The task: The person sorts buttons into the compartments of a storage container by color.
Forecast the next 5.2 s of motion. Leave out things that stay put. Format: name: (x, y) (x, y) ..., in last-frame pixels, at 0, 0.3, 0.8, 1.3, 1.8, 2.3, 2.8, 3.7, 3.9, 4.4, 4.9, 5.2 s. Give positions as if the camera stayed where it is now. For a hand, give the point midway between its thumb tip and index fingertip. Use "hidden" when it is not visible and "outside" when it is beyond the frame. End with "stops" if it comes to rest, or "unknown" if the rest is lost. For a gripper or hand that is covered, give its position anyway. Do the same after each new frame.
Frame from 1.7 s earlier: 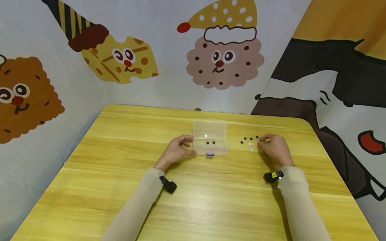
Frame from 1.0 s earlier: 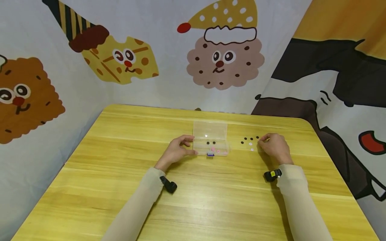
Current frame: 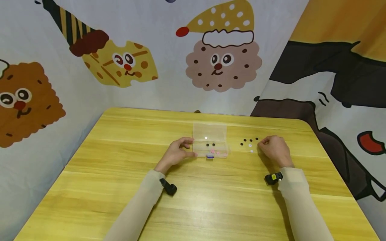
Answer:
pink button: (258, 143) (257, 144) (254, 143) (248, 142) (243, 142) (237, 143) (230, 144) (222, 152) stops
right hand: (263, 145) (260, 145) (257, 143) (250, 143) (244, 142) (238, 143) (232, 144) (226, 146) (227, 145) (235, 143) (243, 143) (248, 143)

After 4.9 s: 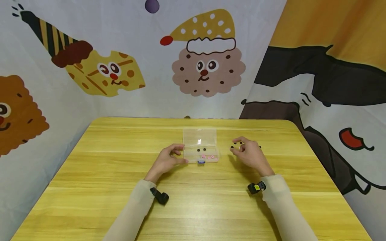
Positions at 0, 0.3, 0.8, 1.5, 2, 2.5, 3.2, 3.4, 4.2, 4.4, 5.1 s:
right hand: (233, 146) (238, 145) (246, 145) (260, 146) (263, 147) stops

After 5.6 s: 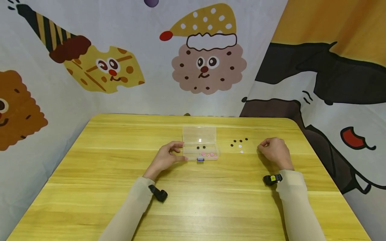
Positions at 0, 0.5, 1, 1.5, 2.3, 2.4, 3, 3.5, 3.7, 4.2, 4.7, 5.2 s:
black button: (258, 147) (257, 146) (253, 146) (247, 145) (239, 142) (237, 142) (226, 144) (218, 144) (213, 143) (207, 142) (204, 148) (204, 148)
right hand: (263, 148) (261, 147) (257, 146) (251, 145) (240, 143) (238, 143) (228, 145) (220, 145) (215, 144) (209, 144) (210, 143) (221, 140)

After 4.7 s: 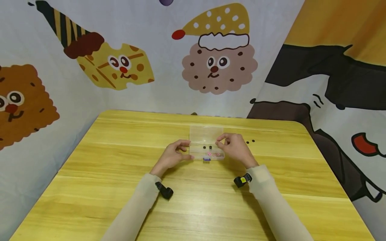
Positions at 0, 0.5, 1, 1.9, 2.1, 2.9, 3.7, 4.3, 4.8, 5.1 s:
black button: (238, 146) (238, 146) (238, 146) (238, 146) (238, 146) (238, 146) (238, 147) (237, 147) (234, 145) (231, 143)
right hand: (217, 143) (228, 140) (236, 141) (243, 143) (243, 145) (240, 147) (240, 148) (240, 148) (237, 146) (234, 145)

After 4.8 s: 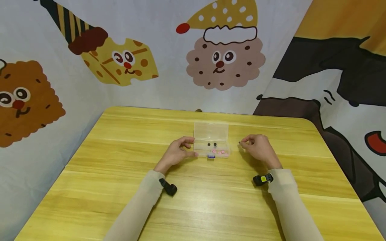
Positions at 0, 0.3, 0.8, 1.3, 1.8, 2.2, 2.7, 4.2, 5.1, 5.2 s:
black button: (239, 142) (236, 141) (231, 141) (228, 143) (223, 144) (220, 145) (215, 147) (208, 142) (201, 145) (201, 145)
right hand: (242, 144) (239, 142) (234, 143) (230, 145) (226, 146) (222, 147) (216, 149) (209, 144) (203, 141) (204, 141)

